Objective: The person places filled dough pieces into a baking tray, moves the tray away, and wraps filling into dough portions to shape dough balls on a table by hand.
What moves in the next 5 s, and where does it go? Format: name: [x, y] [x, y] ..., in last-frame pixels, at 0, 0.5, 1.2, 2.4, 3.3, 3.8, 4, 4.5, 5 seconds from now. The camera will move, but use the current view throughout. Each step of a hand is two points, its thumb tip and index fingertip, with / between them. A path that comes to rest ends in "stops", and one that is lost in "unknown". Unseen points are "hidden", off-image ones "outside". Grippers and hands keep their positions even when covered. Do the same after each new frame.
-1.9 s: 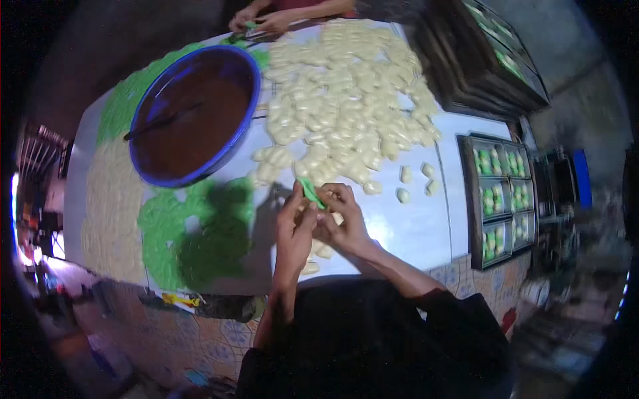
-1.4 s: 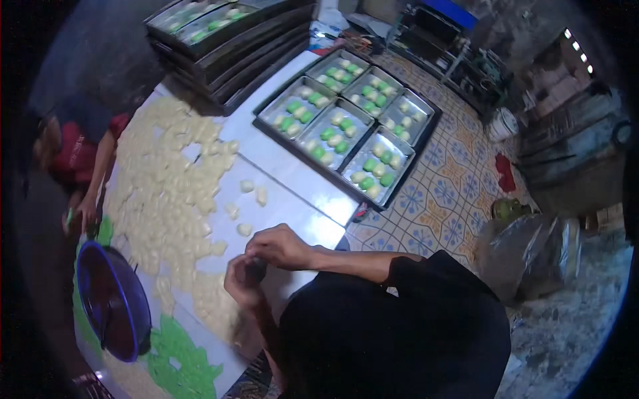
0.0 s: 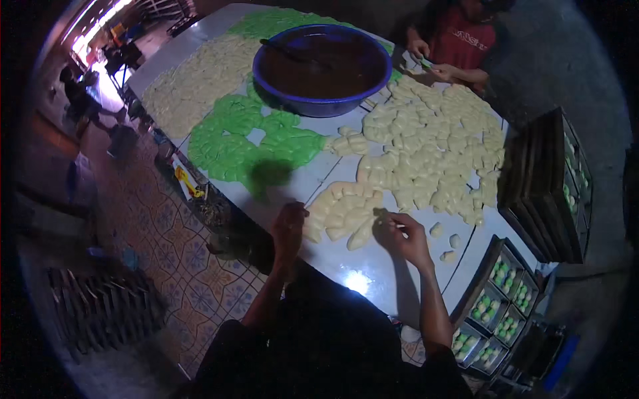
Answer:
green dough piece: hidden [279, 128] [319, 155] [378, 229] [332, 107] [371, 166] [375, 198] [409, 280] [475, 359]
green dough piece: hidden hidden [325, 152] [415, 285] [415, 285] [415, 285] [415, 285] [412, 279] [409, 274]
left hand: [302, 211]/[304, 207] [247, 174]/[248, 167] [316, 167]/[323, 138] [376, 230]/[378, 217] [359, 82]/[346, 109] [365, 171]/[370, 155] [372, 205]/[380, 188] [414, 272]/[420, 264] [409, 287]/[419, 275]
right hand: [392, 223]/[389, 213] [275, 133]/[282, 122] [322, 160]/[317, 146] [381, 227]/[385, 215] [384, 184]/[394, 170] [384, 173]/[381, 167] [383, 208]/[386, 196] [423, 277]/[435, 267] [474, 362]/[479, 358]

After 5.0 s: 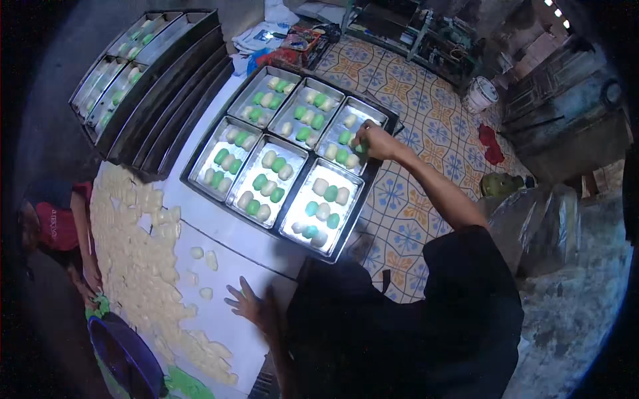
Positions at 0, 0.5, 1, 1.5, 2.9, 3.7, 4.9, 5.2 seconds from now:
green dough piece: [240, 304] [239, 301] [233, 300] [196, 363] [195, 348] [273, 250] [362, 127] [361, 119]
left hand: [258, 288]/[243, 280] [224, 301]/[227, 287] [217, 315]/[209, 294] [198, 368]/[191, 359] [189, 351]/[163, 346] [266, 243]/[266, 243] [358, 137]/[344, 105] [284, 193]/[260, 197]
right hand: [363, 148]/[357, 141] [365, 145]/[362, 137] [235, 306]/[229, 297] [189, 382]/[181, 371] [191, 350]/[183, 343] [270, 243]/[259, 230] [369, 122]/[358, 108] [369, 99]/[370, 90]

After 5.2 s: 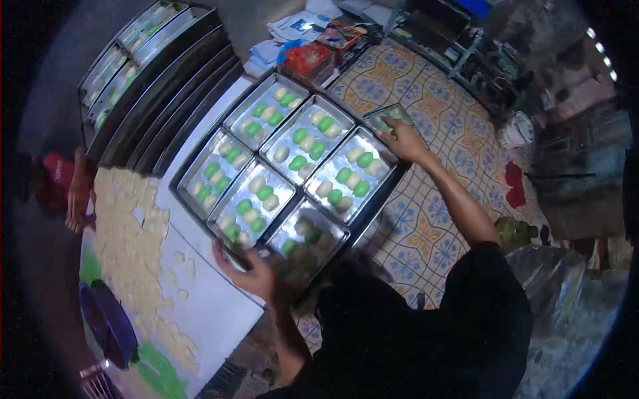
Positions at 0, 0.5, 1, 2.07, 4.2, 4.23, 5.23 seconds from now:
baking tray with six pans: [282, 178] [284, 178] [394, 177] [403, 145] [371, 194] stops
cream dough piece: [183, 293] [183, 293] [183, 293] hidden hidden hidden [190, 336]
left hand: [257, 232]/[235, 228] [252, 257]/[250, 261] [367, 266]/[363, 274] [374, 176]/[373, 182] [242, 375]/[237, 372] [239, 373]/[233, 370] [185, 337]/[186, 324]
right hand: [385, 132]/[390, 120] [363, 124]/[368, 116] [453, 152]/[456, 151] [437, 161]/[438, 163] [194, 307]/[184, 302] [189, 302]/[180, 298] [191, 340]/[164, 328]

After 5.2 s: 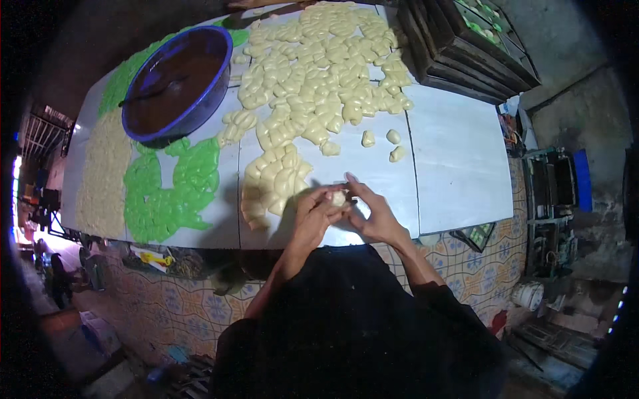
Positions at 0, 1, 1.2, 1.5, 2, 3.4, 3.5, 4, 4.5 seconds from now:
cream dough piece: [337, 199] [359, 205] [360, 209] [344, 201] hidden hidden hidden hidden hidden
green dough piece: hidden hidden hidden hidden [197, 185] [306, 180] [314, 161] [288, 163] [202, 105]
left hand: [332, 194]/[338, 185] [354, 196]/[350, 188] [353, 201]/[347, 186] [319, 205]/[310, 188] [212, 238]/[211, 231] [277, 161]/[311, 158] [277, 166]/[278, 151] [275, 165]/[293, 156] [207, 64]/[204, 72]
right hand: [353, 204]/[353, 167] [361, 197]/[358, 193] [360, 202]/[357, 191] [347, 207]/[339, 192] [219, 183]/[204, 176] [315, 200]/[305, 184] [317, 169]/[315, 152] [281, 166]/[275, 157] [292, 144]/[297, 120]

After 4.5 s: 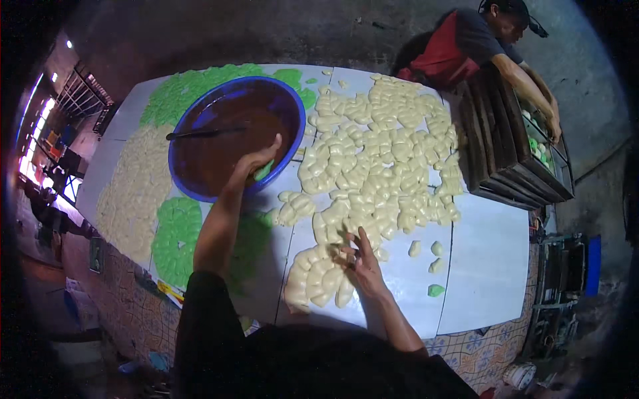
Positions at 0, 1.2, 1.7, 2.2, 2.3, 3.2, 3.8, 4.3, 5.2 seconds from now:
cream dough piece: [436, 248] [436, 248] [436, 248] [429, 255] [402, 270] [391, 280] stops
green dough piece: [264, 171] [388, 323] [391, 289] stops
green dough piece: [436, 290] [436, 290] [436, 290] [431, 290] [430, 290] [418, 290] [332, 271] [256, 174] [384, 308]
left hand: [277, 126]/[269, 129] [376, 315]/[380, 296] [376, 294]/[371, 281] [362, 291]/[357, 279] [360, 291]/[358, 282] [368, 301]/[372, 290] [284, 263]/[327, 254] [265, 134]/[267, 165] [375, 298]/[372, 296]
right hand: [357, 258]/[360, 224] [389, 308]/[386, 294] [393, 288]/[387, 278] [427, 261]/[424, 254] [407, 272]/[401, 263] [410, 291]/[416, 278] [328, 283]/[326, 241] [337, 256]/[350, 220] [378, 307]/[377, 296]

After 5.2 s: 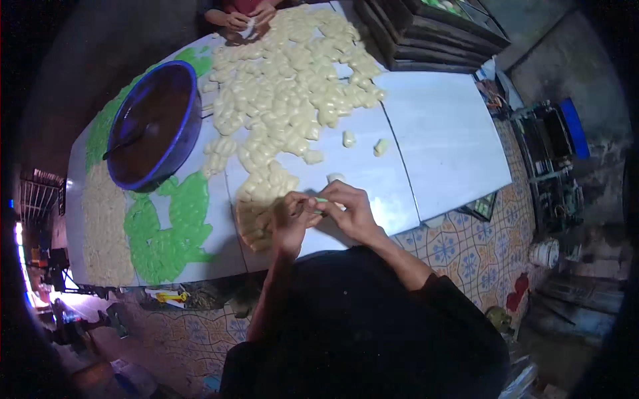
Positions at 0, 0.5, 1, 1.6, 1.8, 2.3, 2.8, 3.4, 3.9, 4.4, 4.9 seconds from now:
cream dough piece: [380, 147] [380, 147] [358, 154] [274, 181] [215, 122] [188, 120] [264, 168] [341, 203] [355, 193] stops
green dough piece: [321, 201] [359, 194] [355, 201] stops
left hand: [314, 198]/[313, 199] [330, 218]/[318, 190] [306, 205]/[305, 194] [243, 191]/[265, 173] [165, 139]/[198, 115] [179, 93]/[196, 111] [245, 163]/[262, 161] [339, 208]/[336, 205] [296, 226]/[282, 217] [233, 259]/[232, 253] [215, 277]/[213, 274]
right hand: [322, 206]/[316, 196] [360, 204]/[350, 184] [354, 157]/[351, 149] [267, 189]/[257, 164] [270, 170]/[266, 137] [276, 151]/[279, 130] [281, 173]/[275, 163] [344, 204]/[341, 185] [357, 197]/[352, 182] [357, 176]/[354, 150] [246, 220]/[240, 211]

